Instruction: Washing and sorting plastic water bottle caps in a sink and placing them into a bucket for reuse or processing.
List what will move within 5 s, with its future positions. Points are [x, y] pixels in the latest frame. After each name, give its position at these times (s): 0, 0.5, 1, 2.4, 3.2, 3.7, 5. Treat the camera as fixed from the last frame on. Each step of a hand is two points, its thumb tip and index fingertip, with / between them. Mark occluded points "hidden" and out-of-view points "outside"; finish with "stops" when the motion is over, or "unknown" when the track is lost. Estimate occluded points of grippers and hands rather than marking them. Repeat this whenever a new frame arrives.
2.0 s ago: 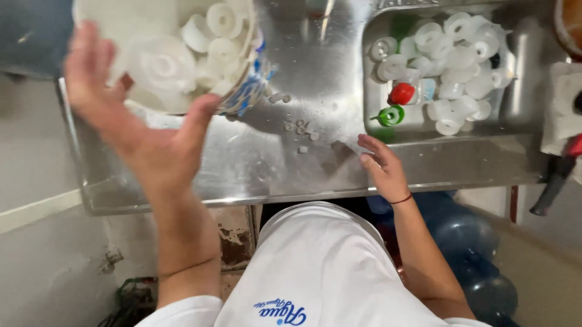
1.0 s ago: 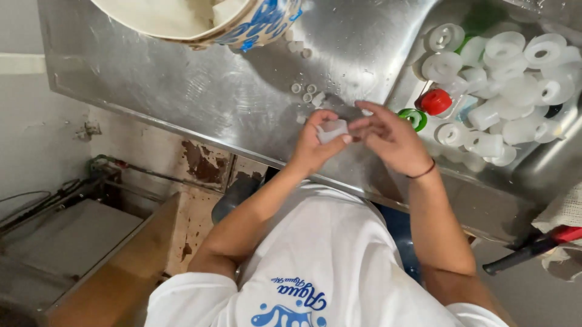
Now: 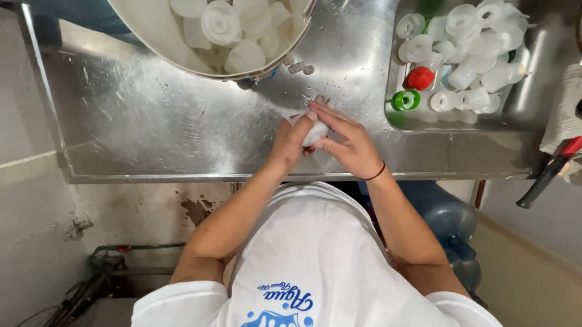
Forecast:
translucent white bottle cap: [314, 132] [314, 138] [329, 118] hidden hidden hidden hidden
translucent white bottle cap: [442, 102] [442, 102] [442, 102] [310, 139] [321, 125] [314, 123] hidden
left hand: [318, 109]/[320, 127] [311, 117]/[319, 133] [344, 133]/[278, 106] [346, 140]/[322, 121] [334, 104]/[337, 123] [320, 111]/[329, 124] [443, 160]/[445, 143]
right hand: [311, 142]/[312, 109] [309, 146]/[309, 120] [343, 133]/[355, 98] [345, 89]/[346, 90] [336, 132]/[357, 110] [325, 131]/[326, 114] [414, 96]/[417, 100]

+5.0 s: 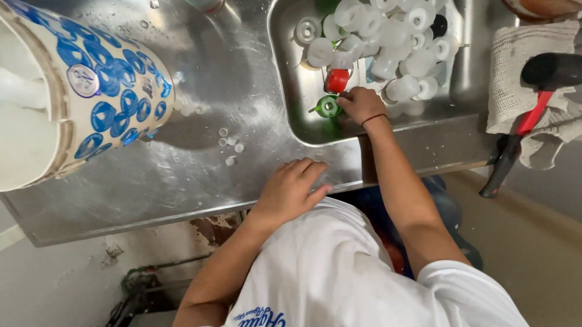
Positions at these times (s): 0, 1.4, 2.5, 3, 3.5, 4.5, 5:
green bottle cap: [328, 107] [169, 187] [143, 208] outside [14, 130] [55, 124] [55, 124]
translucent white bottle cap: hidden [393, 92] [393, 92] [393, 92] [396, 87] [153, 184] [194, 174]
small white plastic plug: hidden hidden hidden hidden hidden [198, 128] [194, 190]
left hand: [327, 186]/[327, 166] [187, 185]/[165, 171] [158, 208]/[160, 192] [54, 248]/outside [341, 188]/[340, 169] [137, 178]/[150, 171] [203, 156]/[209, 165]
right hand: [338, 99]/[348, 100] [217, 124]/[228, 106] [168, 203]/[157, 179] [312, 159]/[312, 147] [388, 100]/[390, 91] [200, 133]/[197, 122] [193, 188]/[204, 178]

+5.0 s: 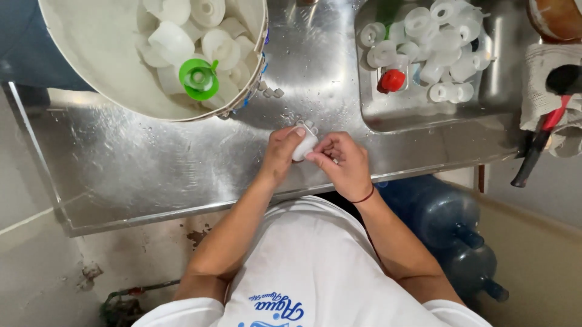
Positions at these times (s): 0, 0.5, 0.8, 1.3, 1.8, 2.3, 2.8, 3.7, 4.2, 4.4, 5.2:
translucent white bottle cap: [304, 143] [300, 151] [277, 139] hidden hidden hidden hidden hidden hidden hidden hidden
translucent white bottle cap: hidden hidden hidden hidden [399, 48] [371, 135] [306, 169] [287, 173] [263, 167] [271, 152] [312, 155]
small white plastic plug: hidden hidden hidden hidden hidden hidden hidden hidden [311, 118] [312, 131] hidden
left hand: [304, 130]/[303, 141] [302, 138]/[303, 150] [311, 152]/[260, 141] [375, 138]/[353, 111] [412, 132]/[408, 120] [370, 135]/[382, 110] [311, 173]/[309, 149] [302, 178]/[290, 159] [271, 165]/[262, 163] [263, 140]/[275, 148] [310, 142]/[317, 155]
right hand: [309, 154]/[321, 143] [298, 152]/[295, 135] [329, 147]/[327, 121] [414, 118]/[414, 108] [391, 51]/[393, 48] [372, 124]/[371, 119] [310, 158]/[307, 150] [290, 164]/[289, 155] [309, 122]/[305, 113] [319, 132]/[311, 125] [309, 163]/[309, 143]

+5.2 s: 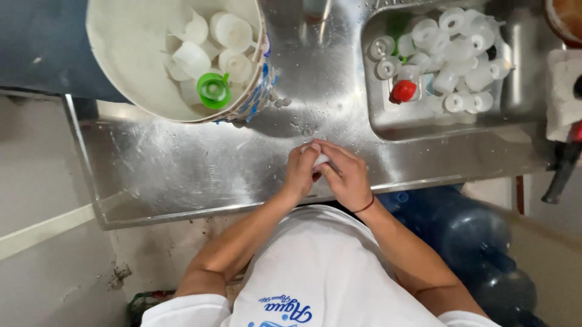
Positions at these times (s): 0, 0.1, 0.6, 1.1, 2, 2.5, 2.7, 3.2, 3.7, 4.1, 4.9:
red bottle cap: [404, 91] [404, 91] [404, 91] [407, 87] [291, 167] [305, 156] [315, 159] [312, 164] [213, 39] [211, 43] [211, 43]
translucent white bottle cap: hidden hidden hidden hidden [408, 74] [408, 74] [408, 74] [408, 74] [408, 74] [408, 74] [333, 158]
small white plastic plug: hidden hidden hidden hidden [324, 139] [310, 164] [317, 168] hidden hidden hidden hidden
left hand: [317, 147]/[325, 160] [310, 147]/[320, 154] [160, 151]/[67, 122] [454, 167]/[443, 148] [287, 162]/[292, 166] [307, 143]/[310, 158] [319, 147]/[320, 160] [313, 155]/[314, 170] [254, 137]/[155, 109] [390, 146]/[379, 121] [351, 149]/[332, 129]
right hand: [313, 164]/[313, 145] [311, 165]/[308, 145] [380, 160]/[376, 148] [402, 91]/[420, 84] [325, 147]/[326, 133] [313, 166]/[327, 156] [315, 168]/[334, 152] [311, 171]/[305, 152] [376, 156]/[373, 142] [416, 107]/[420, 94] [344, 123]/[330, 117]

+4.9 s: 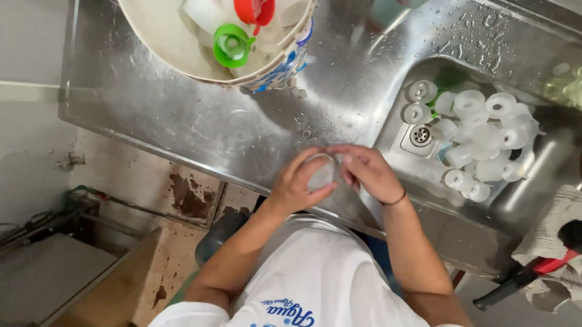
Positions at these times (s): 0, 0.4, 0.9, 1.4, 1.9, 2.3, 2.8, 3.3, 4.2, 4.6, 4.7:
translucent white bottle cap: [319, 173] [268, 151] [307, 142] [290, 149] [244, 27] hidden hidden hidden hidden hidden hidden
translucent white bottle cap: hidden hidden hidden hidden hidden hidden [448, 131] [353, 191] [281, 157] [282, 174] [266, 172]
left hand: [335, 183]/[327, 158] [245, 153]/[237, 129] [287, 126]/[295, 138] [263, 135]/[271, 150] [190, 111]/[79, 12] [251, 173]/[254, 144] [391, 245]/[392, 224] [346, 199]/[354, 169] [281, 133]/[296, 156] [293, 150]/[294, 170] [278, 148]/[284, 166]
right hand: [342, 155]/[333, 141] [306, 113]/[308, 103] [278, 161]/[280, 164] [249, 165]/[253, 147] [272, 178]/[283, 154] [365, 211]/[363, 202] [421, 144]/[430, 137] [362, 182]/[349, 185] [288, 171]/[293, 161] [274, 176]/[285, 154] [262, 171]/[270, 152]

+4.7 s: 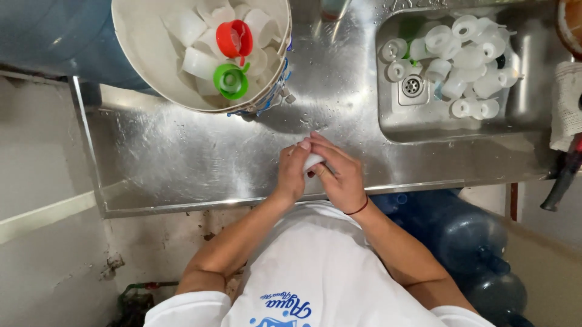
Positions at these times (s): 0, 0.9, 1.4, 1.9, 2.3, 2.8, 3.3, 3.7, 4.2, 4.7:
translucent white bottle cap: [313, 162] [251, 16] hidden hidden hidden hidden hidden hidden hidden hidden
translucent white bottle cap: [437, 71] [437, 71] [440, 74] [304, 160] [283, 152] [318, 142] [299, 156] [277, 143] [251, 47] hidden
left hand: [307, 143]/[319, 157] [373, 170]/[359, 144] [462, 154]/[449, 139] [322, 161]/[299, 153] [269, 139]/[284, 146] [317, 132]/[320, 144] [301, 147]/[305, 151] [308, 152]/[261, 155] [215, 21]/outside [237, 56]/[229, 28]
right hand: [308, 164]/[307, 145] [430, 130]/[426, 126] [437, 84]/[447, 67] [343, 146]/[334, 135] [312, 158]/[310, 151] [318, 154]/[326, 147] [295, 162]/[295, 144] [355, 153]/[377, 121] [379, 170]/[389, 145] [398, 151]/[404, 130]

